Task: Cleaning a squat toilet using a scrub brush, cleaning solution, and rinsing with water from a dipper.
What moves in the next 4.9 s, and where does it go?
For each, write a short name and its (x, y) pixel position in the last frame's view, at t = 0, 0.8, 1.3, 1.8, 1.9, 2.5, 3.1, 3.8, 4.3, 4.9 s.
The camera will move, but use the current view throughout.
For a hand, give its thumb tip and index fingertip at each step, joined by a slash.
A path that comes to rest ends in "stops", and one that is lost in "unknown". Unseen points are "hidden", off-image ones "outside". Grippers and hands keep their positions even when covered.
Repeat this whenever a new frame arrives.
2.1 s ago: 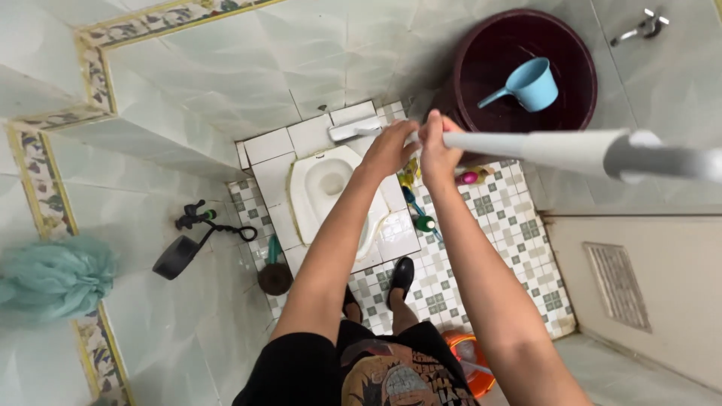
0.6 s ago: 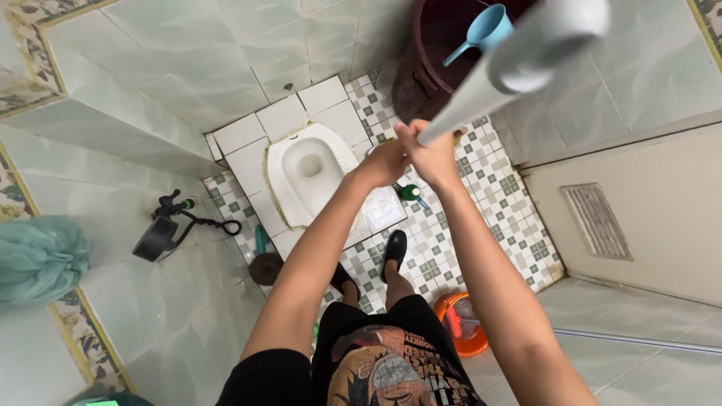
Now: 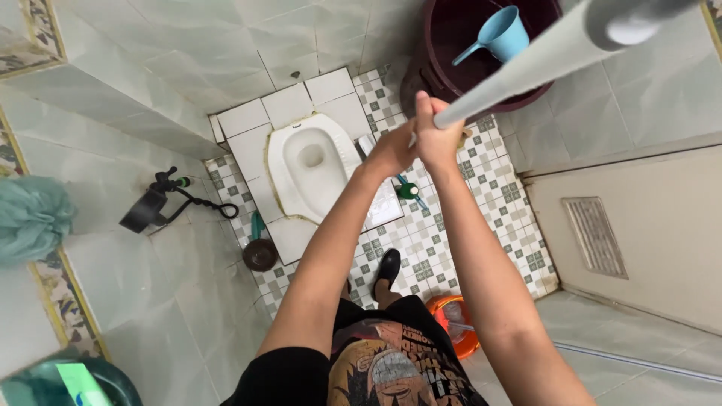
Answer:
white long-handled scrub brush: (451, 115) (448, 161) (446, 155) (462, 152) (455, 142) (433, 120) (425, 125) (477, 269) (492, 344) (485, 398)
left hand: (422, 143)/(425, 120) (439, 188)/(433, 178) (436, 184)/(429, 170) (436, 191)/(435, 179) (430, 184)/(429, 170) (429, 138)/(422, 115) (426, 135)/(420, 129) (470, 238)/(465, 237) (500, 323)/(488, 318) (493, 358)/(477, 358)
right hand: (419, 93)/(419, 124) (424, 157)/(422, 175) (428, 155)/(428, 178) (439, 156)/(440, 181) (434, 147)/(431, 165) (435, 83)/(447, 94) (462, 146)/(483, 121) (518, 325)/(522, 327) outside outside

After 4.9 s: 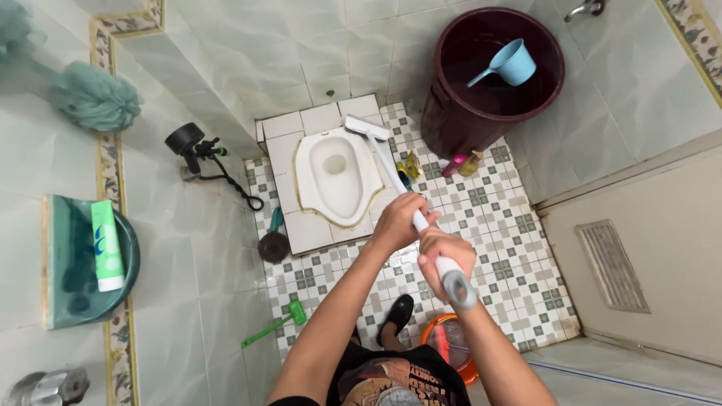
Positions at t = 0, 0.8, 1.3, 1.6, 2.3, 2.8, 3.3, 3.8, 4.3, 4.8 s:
white long-handled scrub brush: (417, 217) (423, 208) (417, 190) (408, 202) (426, 170) (422, 150) (408, 141) (393, 143) (389, 138) (386, 131)
left hand: (435, 213)/(422, 212) (442, 205)/(432, 215) (432, 180)/(421, 191) (426, 201)/(418, 211) (438, 165)/(430, 172) (433, 148)/(425, 155) (435, 156)/(420, 150) (412, 145)/(400, 148) stops
right hand: (420, 251)/(431, 263) (423, 243)/(437, 256) (409, 219)/(421, 227) (419, 253)/(421, 261) (438, 191)/(444, 201) (437, 167)/(442, 178) (431, 177)/(439, 168) (401, 161)/(409, 146) (396, 162)/(406, 147) (394, 164)/(393, 143)

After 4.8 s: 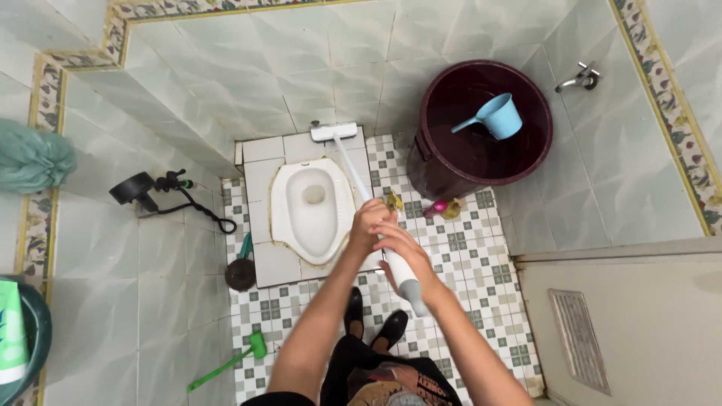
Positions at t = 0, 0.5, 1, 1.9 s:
left hand: (396, 213)/(383, 221) (399, 206)/(384, 213) (399, 204)/(384, 211) (402, 202)/(389, 204)
right hand: (375, 257)/(375, 240) (376, 243)/(379, 229) (384, 234)/(390, 240) (376, 226)/(381, 238)

